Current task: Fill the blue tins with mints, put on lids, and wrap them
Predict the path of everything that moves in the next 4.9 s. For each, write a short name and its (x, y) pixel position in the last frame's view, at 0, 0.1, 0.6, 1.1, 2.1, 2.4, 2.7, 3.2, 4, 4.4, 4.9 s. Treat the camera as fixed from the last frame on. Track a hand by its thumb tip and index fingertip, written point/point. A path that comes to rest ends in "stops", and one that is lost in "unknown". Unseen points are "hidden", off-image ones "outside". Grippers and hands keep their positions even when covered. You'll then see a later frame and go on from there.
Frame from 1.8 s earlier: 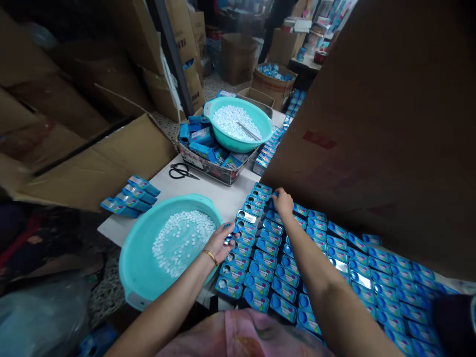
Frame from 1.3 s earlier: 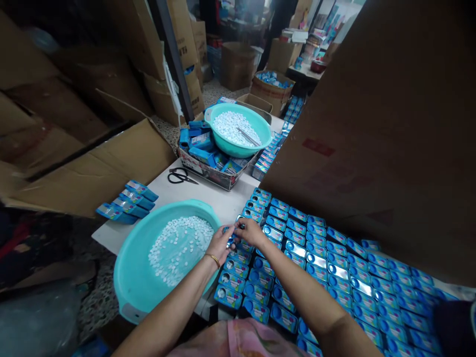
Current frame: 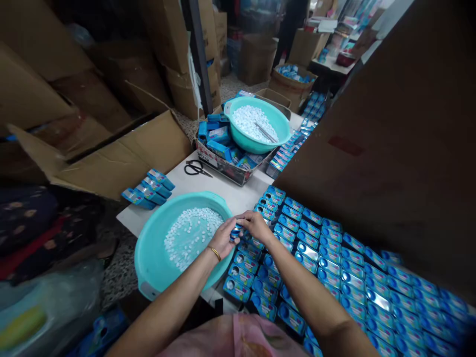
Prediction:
handful of small blue lids: (236, 233) (240, 237) (229, 234) (233, 235) (230, 237) (236, 236) (235, 241) (229, 243) (224, 253) (221, 253) (222, 267)
left hand: (238, 221)/(241, 218) (240, 225)/(243, 222) (234, 227)/(236, 221) (237, 226)/(237, 224) (231, 225)/(237, 228) (239, 228)/(242, 231) (240, 229)/(243, 231) (234, 233)/(237, 228) (230, 239)/(233, 231) (228, 241)/(231, 233) (233, 254)/(233, 240)
right hand: (240, 220)/(237, 218) (242, 222)/(239, 220) (269, 196)/(272, 189) (244, 232)/(234, 221) (263, 202)/(267, 194) (250, 219)/(248, 216) (260, 211)/(260, 211) (259, 210)/(262, 201) (257, 214)/(257, 207) (249, 220)/(248, 213) (253, 233)/(252, 231)

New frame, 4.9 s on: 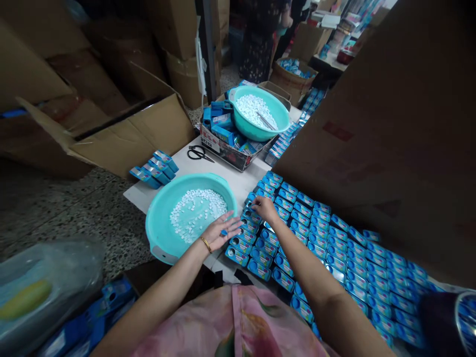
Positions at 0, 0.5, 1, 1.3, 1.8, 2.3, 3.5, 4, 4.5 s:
handful of small blue lids: hidden hidden hidden hidden hidden hidden hidden (286, 286) (218, 266)
left hand: (234, 222)/(233, 213) (220, 215)/(226, 214) (215, 217)/(226, 220) (204, 223)/(210, 223) (232, 252)/(235, 247) (277, 285)/(270, 273) (357, 309)/(368, 317) (287, 272)/(291, 272) (225, 255)/(227, 249)
right hand: (250, 209)/(249, 207) (251, 204)/(253, 196) (231, 231)/(228, 231) (250, 213)/(252, 208) (254, 221)/(256, 214) outside unknown

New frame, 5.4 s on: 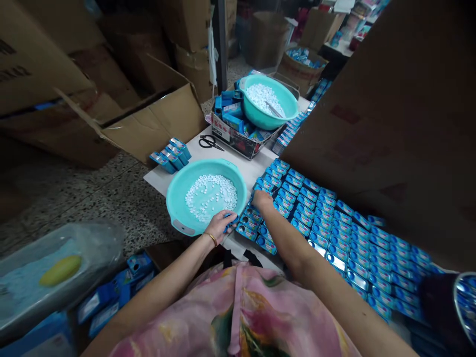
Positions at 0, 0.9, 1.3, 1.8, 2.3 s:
handful of small blue lids: (228, 222) (222, 217) (234, 220) (222, 237) (229, 238)
left hand: (237, 214)/(234, 214) (227, 214)/(229, 209) (241, 227)/(241, 216) (230, 228)/(228, 227) (236, 235)/(231, 233)

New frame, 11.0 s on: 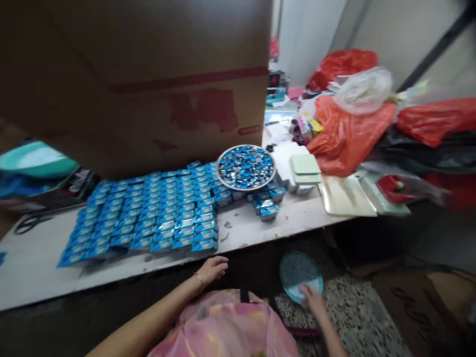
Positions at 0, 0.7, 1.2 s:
metal bowl of blue lids: (246, 169) (238, 164) (269, 220)
right hand: (302, 287)/(302, 286) (245, 182)/(247, 180) (278, 265)/(279, 262)

